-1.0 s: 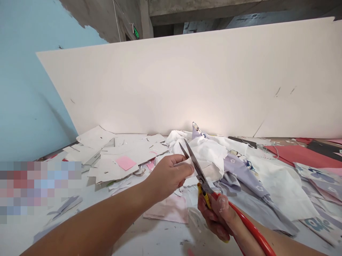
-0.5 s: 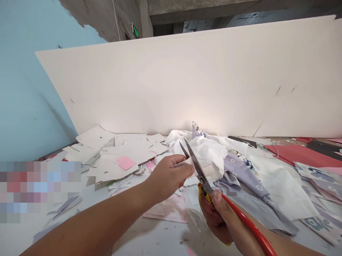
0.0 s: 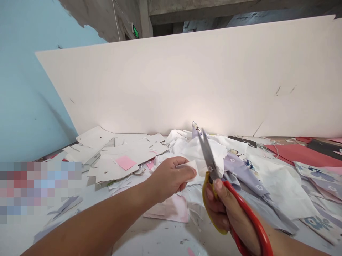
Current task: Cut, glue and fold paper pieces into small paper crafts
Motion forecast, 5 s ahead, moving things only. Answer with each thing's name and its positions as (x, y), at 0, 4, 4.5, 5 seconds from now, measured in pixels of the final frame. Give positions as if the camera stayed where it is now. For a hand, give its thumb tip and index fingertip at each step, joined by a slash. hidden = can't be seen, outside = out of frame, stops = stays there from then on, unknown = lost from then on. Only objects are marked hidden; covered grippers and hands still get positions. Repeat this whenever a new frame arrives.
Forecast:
red and yellow handled scissors: (215, 176) (205, 191) stops
small pale pinkish-white piece: (191, 169) (179, 153) stops
left hand: (193, 174)/(182, 177) (183, 166)/(173, 172) stops
right hand: (212, 177)/(216, 205) (203, 196)/(214, 223) unknown

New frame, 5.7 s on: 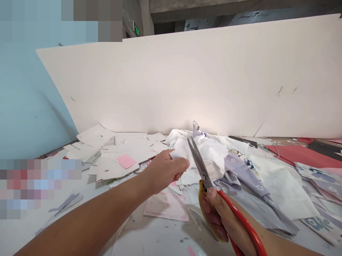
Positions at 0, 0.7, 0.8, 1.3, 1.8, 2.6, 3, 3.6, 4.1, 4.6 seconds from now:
red and yellow handled scissors: (207, 183) (224, 173) (226, 172) (213, 183) (210, 185) (205, 188) (206, 188) (204, 188) (204, 188) (205, 181)
small pale pinkish-white piece: (180, 154) (197, 181) (198, 183) (187, 158) (185, 153) stops
left hand: (185, 165)/(174, 173) (198, 194)/(191, 197) (202, 196)/(195, 200) (188, 169)/(177, 177) (188, 162)/(175, 172) (187, 164)/(174, 171) (185, 165)/(173, 171) (186, 164)/(174, 171) stops
right hand: (205, 187)/(211, 214) (206, 190)/(209, 195) (205, 188)/(207, 188) (206, 200)/(200, 194) unknown

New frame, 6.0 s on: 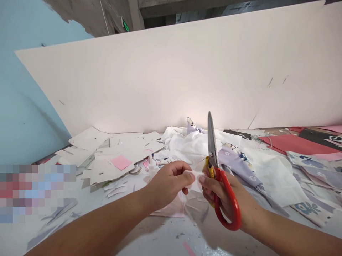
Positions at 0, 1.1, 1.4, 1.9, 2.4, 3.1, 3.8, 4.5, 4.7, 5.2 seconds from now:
red and yellow handled scissors: (214, 163) (199, 184) (199, 185) (198, 186) (199, 185) (199, 185) (197, 184) (213, 160) (210, 160) (216, 161)
small pale pinkish-white piece: (194, 178) (179, 155) (179, 155) (181, 156) (183, 157) (183, 157) (180, 156) (189, 171) (191, 177) (191, 168)
left hand: (194, 176)/(191, 182) (182, 155)/(177, 166) (182, 155)/(174, 168) (184, 155)/(176, 170) (187, 156)/(183, 172) (185, 156)/(183, 171) (184, 154)/(183, 169) (193, 171)/(186, 183) (199, 182)/(190, 192) (192, 168)/(189, 177)
right hand: (197, 174)/(211, 189) (209, 198)/(190, 201) (206, 198)/(192, 205) (200, 193)/(198, 214) (199, 190)/(199, 212) (198, 190)/(203, 212) (194, 191)/(202, 217) (200, 174)/(207, 193) (197, 174)/(209, 191) (198, 172)/(202, 190)

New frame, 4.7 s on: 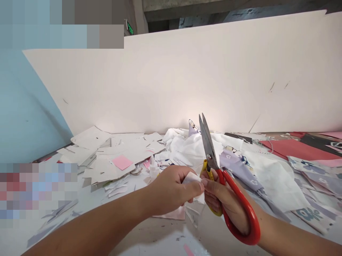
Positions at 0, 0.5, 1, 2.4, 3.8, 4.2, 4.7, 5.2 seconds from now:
red and yellow handled scissors: (212, 163) (219, 163) (202, 179) (197, 189) (204, 189) stops
small pale pinkish-white piece: (193, 179) (193, 170) (173, 147) (176, 144) (191, 143) (193, 145) stops
left hand: (202, 184)/(192, 194) (194, 170)/(192, 179) (175, 154)/(164, 160) (176, 153)/(165, 160) (190, 152)/(179, 155) (190, 157)/(179, 159) stops
right hand: (199, 177)/(211, 193) (201, 174)/(204, 193) (191, 198)/(189, 201) (207, 205)/(198, 217) (208, 209)/(192, 209) unknown

